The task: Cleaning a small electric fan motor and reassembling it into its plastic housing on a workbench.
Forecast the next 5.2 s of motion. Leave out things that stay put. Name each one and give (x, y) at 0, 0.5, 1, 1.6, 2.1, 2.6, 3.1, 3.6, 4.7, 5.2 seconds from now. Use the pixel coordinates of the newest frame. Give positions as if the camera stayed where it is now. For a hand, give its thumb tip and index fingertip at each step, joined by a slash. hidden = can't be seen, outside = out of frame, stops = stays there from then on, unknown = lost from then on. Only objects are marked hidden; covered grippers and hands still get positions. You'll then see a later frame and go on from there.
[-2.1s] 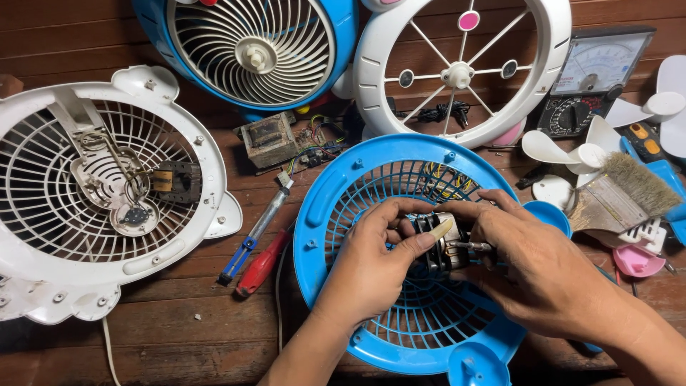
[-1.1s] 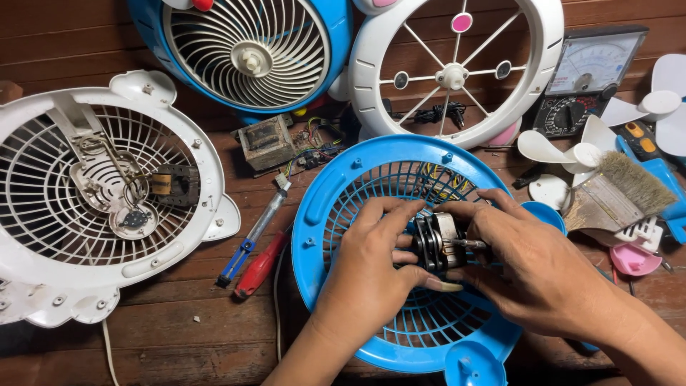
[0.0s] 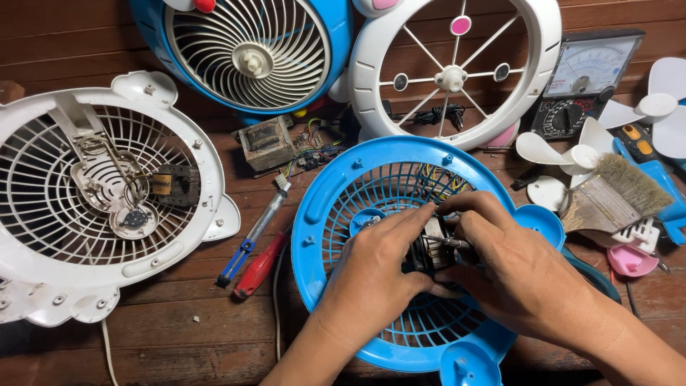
small electric fan motor: (431, 247) (428, 248) (419, 244) (417, 245) (419, 246) (422, 248) (425, 254) (428, 253) (447, 249) (456, 243)
small black-handled screwdriver: (457, 243) (455, 244) (507, 229) (475, 215) (474, 218) (477, 224) (475, 230) (478, 233) (490, 242) (505, 235)
left hand: (426, 281)/(432, 202) (430, 275)/(431, 211) (429, 274)/(421, 207) (416, 272)/(419, 210) (419, 274)/(421, 208) (419, 279)/(427, 207) (400, 279)/(430, 214) (413, 279)/(429, 212) (443, 296)/(430, 178) (456, 284)/(444, 205)
right hand: (448, 271)/(465, 246) (446, 268)/(456, 246) (529, 241)/(524, 246) (490, 230)/(476, 213) (491, 232)/(478, 215) (483, 232)/(497, 226) (475, 241)/(487, 230) (483, 242)/(500, 234) (459, 288)/(453, 213) (472, 283)/(463, 204)

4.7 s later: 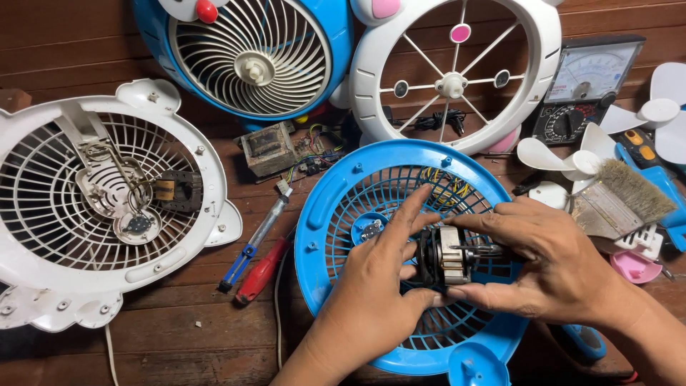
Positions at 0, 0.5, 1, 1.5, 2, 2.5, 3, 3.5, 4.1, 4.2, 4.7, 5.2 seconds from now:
small electric fan motor: (445, 255) (454, 250) (448, 255) (444, 266) (439, 263) (452, 238) (441, 245) (433, 253) (395, 238) (393, 239) (394, 249) (396, 249)
small black-handled screwdriver: (488, 249) (503, 242) (497, 249) (483, 281) (475, 283) (510, 241) (497, 251) (496, 254) (471, 235) (468, 235) (462, 245) (460, 249)
left hand: (442, 303)/(428, 185) (454, 292)/(442, 212) (447, 294)/(434, 209) (432, 306)/(427, 227) (428, 297)/(424, 228) (460, 312)/(422, 197) (450, 307)/(430, 206) (479, 324)/(435, 222) (389, 211)/(408, 210) (377, 205)/(400, 202) (387, 205)/(412, 197) (393, 213)/(414, 221)
right hand: (457, 295)/(451, 219) (470, 289)/(461, 211) (474, 290)/(459, 214) (464, 300)/(451, 227) (456, 292)/(445, 224) (470, 269)/(477, 204) (456, 280)/(463, 215) (450, 291)/(456, 226) (475, 246)/(473, 232) (475, 247)/(469, 231) (461, 253)/(461, 240) (462, 259)/(458, 246)

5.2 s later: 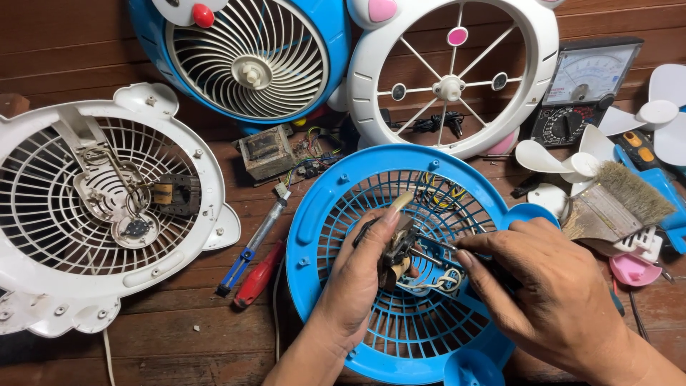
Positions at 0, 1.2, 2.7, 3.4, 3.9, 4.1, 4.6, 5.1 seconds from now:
small electric fan motor: (396, 250) (390, 254) (395, 265) (395, 261) (395, 261) (398, 261) (396, 254) (389, 240)
small black-handled screwdriver: (459, 250) (462, 261) (465, 263) (461, 262) (461, 260) (460, 260) (461, 257) (447, 250)
left hand: (392, 214)/(413, 222) (427, 268)/(421, 225) (431, 270)/(420, 222) (430, 266)/(420, 208) (430, 267)/(421, 208) (432, 269)/(420, 206) (432, 255)/(427, 213) (350, 198)/(406, 195)
right hand: (461, 260)/(457, 247) (476, 265)/(475, 281) (477, 262)/(472, 278) (470, 269)/(460, 264) (474, 263)/(460, 266) (464, 272)/(467, 265) (466, 261)/(469, 283) (459, 281)/(448, 254)

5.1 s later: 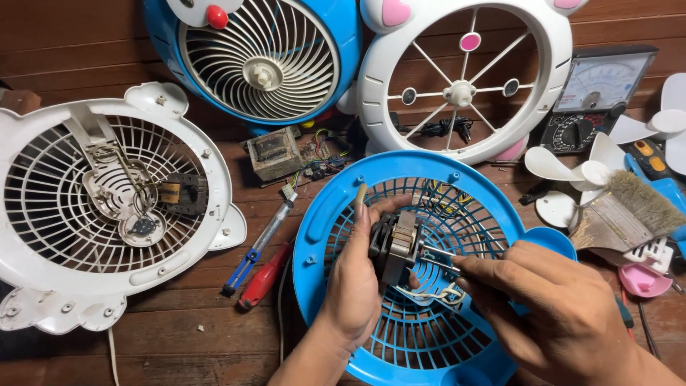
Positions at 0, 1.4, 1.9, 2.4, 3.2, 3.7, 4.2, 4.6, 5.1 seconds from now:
small black-handled screwdriver: (456, 257) (468, 256) (456, 269) (455, 269) (460, 277) (452, 275) (441, 274) (439, 279) (439, 285)
left hand: (359, 203)/(414, 200) (375, 210)/(423, 201) (359, 208)/(415, 206) (361, 211)/(416, 204) (362, 215)/(419, 214) (370, 213)/(415, 212) (363, 207)/(412, 212) (366, 208)/(414, 214) (392, 214)/(416, 232)
right hand: (467, 289)/(457, 261) (477, 269)/(517, 294) (461, 279)/(453, 264) (461, 285)/(466, 272) (451, 287)/(459, 255) (456, 285)/(453, 282) (449, 286)/(458, 287) (444, 291)/(446, 292) (444, 296)/(442, 280)

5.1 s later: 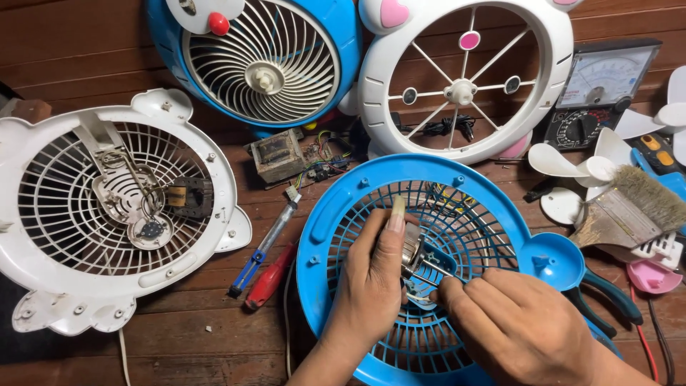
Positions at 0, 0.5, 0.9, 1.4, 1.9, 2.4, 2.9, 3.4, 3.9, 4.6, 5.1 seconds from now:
small electric fan motor: (411, 249) (411, 247) (391, 247) (394, 260) (393, 259) (402, 257) (402, 259) (403, 259) (432, 265) (427, 261) (441, 268)
small black-handled screwdriver: (442, 287) (441, 287) (471, 276) (449, 265) (447, 263) (443, 263) (444, 266) (445, 262) (573, 195) (551, 239) hidden
left hand: (393, 217)/(418, 235) (394, 221)/(418, 231) (370, 201)/(407, 219) (380, 217)/(414, 231) (378, 216)/(413, 230) (391, 228)/(419, 239) (391, 230)/(419, 241) (387, 219)/(419, 233) (465, 295)/(427, 215) (470, 294)/(433, 233) (467, 317)/(442, 236)
right hand: (447, 298)/(445, 283) (444, 295)/(447, 298) (475, 292)/(474, 273) (462, 282)/(454, 264) (465, 280)/(454, 263) (459, 285)/(451, 261) (447, 278)/(449, 272) (452, 277)/(457, 268) (581, 202)/(581, 191) (557, 271)/(558, 245) (473, 294)/(481, 266)

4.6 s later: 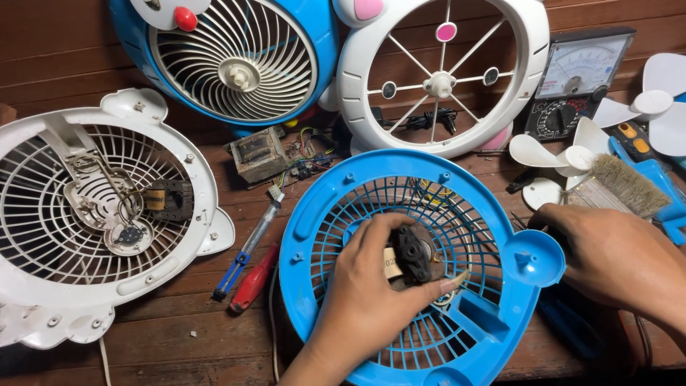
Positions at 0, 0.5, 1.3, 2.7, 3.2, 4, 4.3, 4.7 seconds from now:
small electric fan motor: (409, 255) (422, 262) (418, 265) (418, 266) (417, 264) (412, 259) (374, 222) (370, 233)
small black-handled screwdriver: (533, 228) hidden hidden hidden hidden hidden (588, 282) hidden
large blue-handled screwdriver: (568, 327) (568, 327) (568, 327) (568, 327) (568, 327) (568, 327) (568, 327) (548, 299)
left hand: (452, 286)/(414, 227) (448, 309)/(422, 230) (449, 295)/(424, 229) (448, 295)/(426, 232) (448, 296)/(422, 224) (449, 295)/(412, 224) (402, 238)/(371, 197) (346, 197)/(368, 194)
right hand: (539, 260)/(539, 234) (454, 286)/(461, 258) (467, 259)/(476, 259) (460, 257)/(473, 260) (454, 265)/(463, 253) (476, 246)/(466, 234) (566, 215)/(580, 208) (527, 320)/(556, 295)

